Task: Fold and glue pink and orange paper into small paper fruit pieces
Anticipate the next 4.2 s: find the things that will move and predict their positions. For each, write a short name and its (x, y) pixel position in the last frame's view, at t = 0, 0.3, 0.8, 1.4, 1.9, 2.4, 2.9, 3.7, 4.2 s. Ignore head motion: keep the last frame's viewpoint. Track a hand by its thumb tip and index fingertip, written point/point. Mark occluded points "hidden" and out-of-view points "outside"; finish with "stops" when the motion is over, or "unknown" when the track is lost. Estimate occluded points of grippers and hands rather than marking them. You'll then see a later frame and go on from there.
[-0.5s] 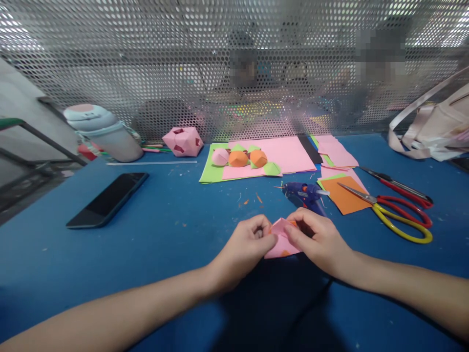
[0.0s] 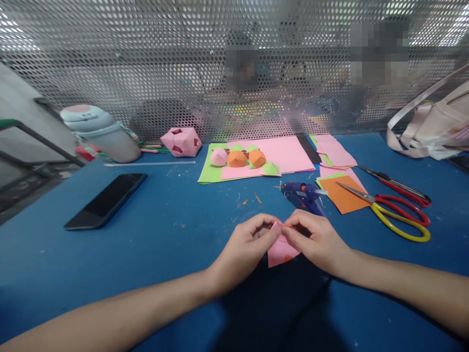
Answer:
pink and orange folded paper piece: (281, 246) (283, 248) (276, 237) (277, 239) (274, 233) (265, 218) (262, 218) (262, 222) (263, 221)
blue hot glue gun: (302, 196) (302, 196) (302, 196) (302, 196) (302, 196) (303, 194) (305, 211) (297, 224) (298, 223)
left hand: (281, 227)/(283, 229) (282, 229)/(288, 235) (274, 221)/(279, 225) (282, 227)/(276, 229) (274, 226)/(273, 225) (265, 216)/(262, 212) (262, 214)/(261, 211) (264, 216)/(266, 211) (264, 217)/(268, 212)
right hand: (286, 229)/(286, 237) (287, 226)/(284, 231) (286, 230)/(285, 224) (286, 230)/(285, 225) (295, 220)/(290, 221) (309, 212)/(314, 204) (299, 223)/(299, 219) (299, 234)/(303, 233) (299, 233)/(303, 232)

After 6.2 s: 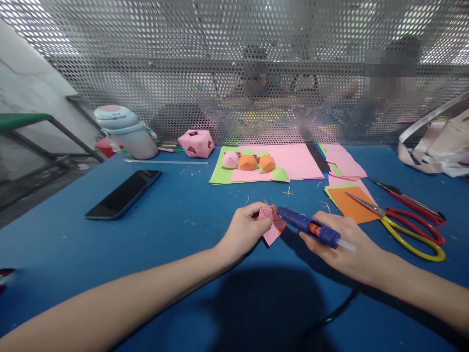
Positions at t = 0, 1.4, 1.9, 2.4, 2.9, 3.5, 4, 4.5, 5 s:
pink and orange folded paper piece: (272, 226) (273, 223) (285, 248) (288, 247) (289, 247) (291, 255) (291, 262) stops
blue hot glue gun: (309, 227) (312, 202) stops
left hand: (273, 220)/(277, 218) (273, 220)/(272, 216) (284, 241)/(287, 235) (284, 227)/(284, 233) (282, 227)/(285, 234) (286, 233)/(289, 241) (288, 237)/(286, 242) (284, 242)/(285, 245) (284, 240)/(288, 245)
right hand: (307, 237)/(318, 240) (313, 218)/(327, 219) (291, 234)/(292, 232) (295, 234)/(297, 240) (298, 236)/(290, 235) (295, 236)/(294, 239) (297, 239)/(292, 244) (298, 241)/(297, 249) (297, 241)/(297, 249)

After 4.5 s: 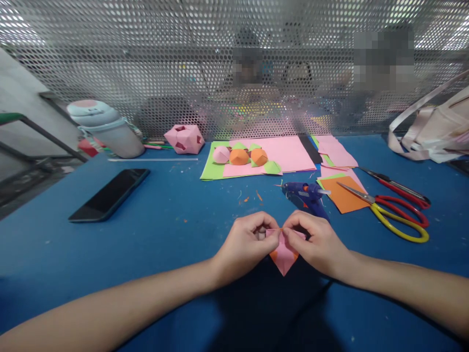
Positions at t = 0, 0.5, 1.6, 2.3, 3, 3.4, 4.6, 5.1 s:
pink and orange folded paper piece: (284, 252) (285, 253) (280, 237) (283, 242) (282, 239) (281, 238) (248, 191) (244, 186)
left hand: (276, 234)/(277, 236) (275, 232)/(280, 235) (273, 224)/(271, 225) (285, 226)/(283, 232) unknown
right hand: (289, 231)/(288, 239) (288, 231)/(288, 239) (290, 228)/(282, 226) (289, 224)/(289, 235) (290, 223)/(292, 235) (287, 224)/(291, 231) (286, 235)/(278, 239) (373, 182)/(401, 194)

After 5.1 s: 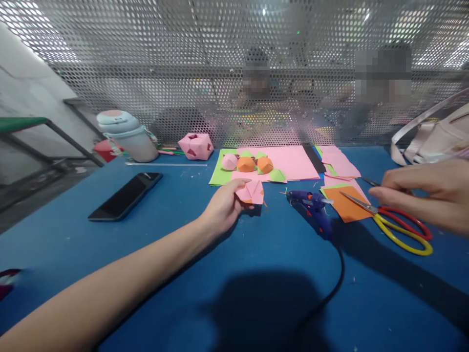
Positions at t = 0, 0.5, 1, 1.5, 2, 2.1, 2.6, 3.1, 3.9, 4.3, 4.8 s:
pink and orange folded paper piece: (251, 193) (219, 151) (216, 128) (243, 222) (257, 213) (255, 210) (257, 207) (257, 208) (258, 215) (261, 225) (263, 223)
blue hot glue gun: (310, 204) (305, 204) (204, 205) (185, 188) stops
green and pink folded paper piece: (277, 176) (277, 176) (277, 176) (277, 176) (276, 176) (276, 176) (285, 198) (291, 199) (294, 212) (294, 219) (293, 220)
left hand: (249, 184)/(256, 183) (212, 140)/(221, 136) (199, 100)/(212, 107) (248, 204)/(245, 212) (257, 194)/(257, 199) (252, 194)/(255, 194) (252, 198)/(258, 202) (237, 189)/(237, 189) (251, 216)/(253, 219) (258, 241)/(263, 217) (262, 234)/(270, 215)
right hand: (372, 193)/(399, 205) (305, 220)/(312, 221) (188, 201)/(206, 210) unknown

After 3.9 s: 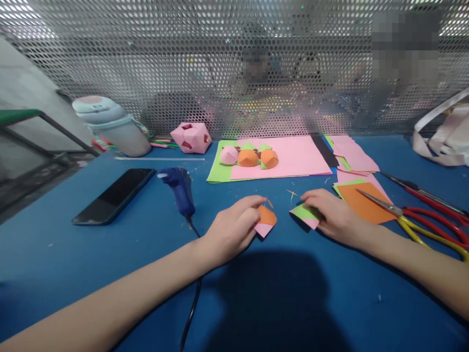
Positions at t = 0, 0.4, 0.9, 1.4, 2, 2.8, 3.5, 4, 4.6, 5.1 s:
pink and orange folded paper piece: (265, 221) (268, 231) (270, 230) (271, 224) (267, 208) (270, 210) stops
green and pink folded paper piece: (306, 215) (306, 224) (305, 225) (299, 225) (297, 214) (287, 229) (297, 222) (298, 219) (295, 222) (293, 217)
left hand: (255, 221)/(258, 226) (264, 250)/(269, 222) (269, 242)/(278, 219) (268, 234)/(278, 219) (265, 223)/(272, 205) (268, 225)/(274, 206) (271, 225)/(273, 205) (269, 224)/(272, 205) (271, 222)/(271, 204) (265, 212)/(272, 202)
right hand: (312, 215)/(302, 208) (316, 243)/(299, 208) (308, 239)/(295, 216) (308, 241)/(294, 219) (308, 233)/(298, 210) (306, 235)/(288, 225) (303, 217)/(299, 216) (308, 215)/(310, 212) (307, 216)/(309, 212) (305, 211)/(300, 205)

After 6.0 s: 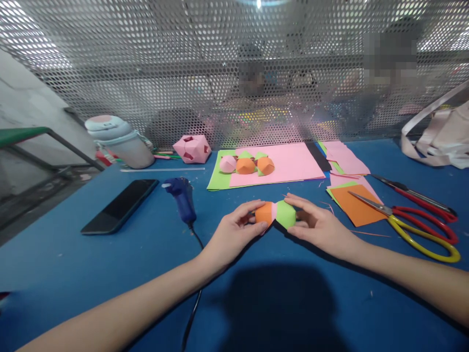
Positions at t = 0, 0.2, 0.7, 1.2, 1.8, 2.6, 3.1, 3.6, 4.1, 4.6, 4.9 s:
pink and orange folded paper piece: (265, 213) (265, 214) (267, 215) (266, 217) (269, 221) (265, 215) (264, 215) (266, 215) (260, 222) (257, 213) (249, 208)
green and pink folded paper piece: (285, 214) (285, 215) (287, 217) (286, 218) (287, 222) (282, 220) (280, 218) (280, 220) (269, 233) (268, 231) (263, 223)
left hand: (269, 223)/(268, 204) (269, 224)/(269, 205) (261, 217)/(270, 204) (262, 218)/(268, 204) (264, 224)/(271, 207) (269, 227)/(271, 204) (269, 228)/(268, 202) (268, 229)/(271, 202) (278, 247)/(273, 209) (273, 244)/(276, 213) (268, 234)/(270, 208)
right hand: (290, 231)/(285, 201) (290, 233)/(283, 203) (290, 234)/(282, 202) (291, 232)/(282, 203) (288, 238)/(280, 206) (292, 237)/(283, 207) (290, 235)/(282, 205) (289, 237)/(280, 206) (287, 253)/(276, 216) (266, 173)/(264, 158) (253, 169)/(258, 158)

